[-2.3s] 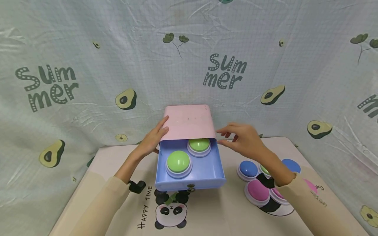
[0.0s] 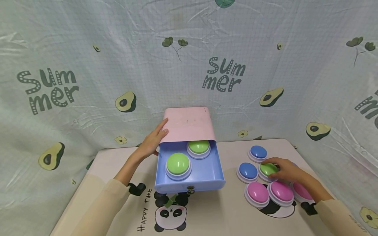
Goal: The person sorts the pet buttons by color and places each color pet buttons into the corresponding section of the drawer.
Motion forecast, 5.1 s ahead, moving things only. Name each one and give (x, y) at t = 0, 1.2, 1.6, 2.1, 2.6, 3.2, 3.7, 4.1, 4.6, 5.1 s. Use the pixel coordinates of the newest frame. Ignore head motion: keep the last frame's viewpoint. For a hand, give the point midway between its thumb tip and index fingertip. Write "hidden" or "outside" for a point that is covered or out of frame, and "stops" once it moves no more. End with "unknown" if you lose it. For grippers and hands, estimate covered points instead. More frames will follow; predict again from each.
green pet button: (269, 171) (266, 159) (258, 153) (242, 148) (224, 148) (206, 161) (204, 164) stops
right hand: (262, 171) (259, 158) (251, 151) (236, 147) (218, 148) (199, 159) (197, 163) (197, 167) stops

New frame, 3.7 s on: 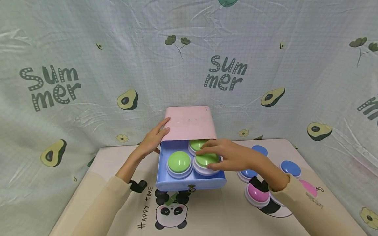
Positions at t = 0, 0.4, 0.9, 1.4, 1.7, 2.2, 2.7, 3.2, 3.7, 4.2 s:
right hand: (198, 161) (199, 165) (199, 166) (200, 167) (200, 168) (200, 169) (201, 170) (202, 169) (195, 196) (187, 196)

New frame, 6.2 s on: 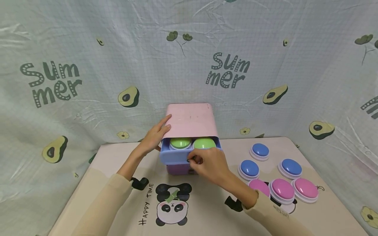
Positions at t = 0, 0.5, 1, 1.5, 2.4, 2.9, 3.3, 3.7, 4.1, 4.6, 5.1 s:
blue plastic drawer: (191, 151) (190, 146) stops
right hand: (187, 160) (186, 150) (186, 147) (186, 146) (186, 147) (189, 156) (193, 163) stops

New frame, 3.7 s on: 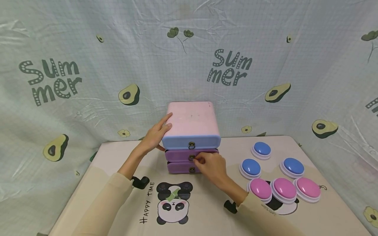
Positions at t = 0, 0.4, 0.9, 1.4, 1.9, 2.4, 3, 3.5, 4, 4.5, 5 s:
purple plastic drawer: (191, 156) (191, 156) (192, 155) (192, 156) (192, 158) (193, 161) (193, 166) (193, 169) stops
right hand: (192, 160) (192, 159) (193, 160) (193, 161) (193, 163) (194, 169) (196, 179) (196, 188) (196, 193) (196, 194) (195, 188)

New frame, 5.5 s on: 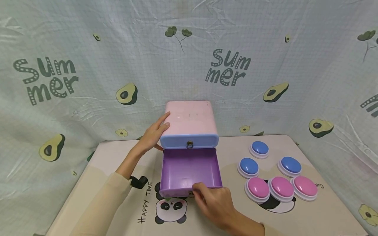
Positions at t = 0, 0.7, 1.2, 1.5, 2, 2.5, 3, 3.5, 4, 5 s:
right hand: (191, 190) (190, 190) (204, 179) (227, 157) (250, 138) (256, 136) (254, 144) (255, 147) (253, 148) (251, 143)

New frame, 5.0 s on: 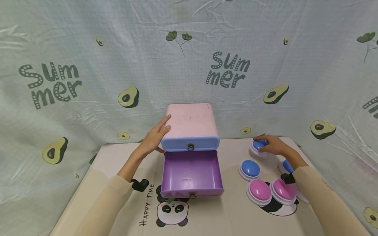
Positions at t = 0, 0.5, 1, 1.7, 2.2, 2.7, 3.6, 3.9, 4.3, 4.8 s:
blue pet button: (259, 147) (256, 143) (249, 142) (234, 153) (215, 167) (197, 171) (184, 174) (183, 174) (181, 177) (179, 178)
right hand: (252, 145) (249, 142) (243, 141) (228, 151) (211, 168) (192, 174) (179, 174) (178, 174) (176, 177) (175, 179)

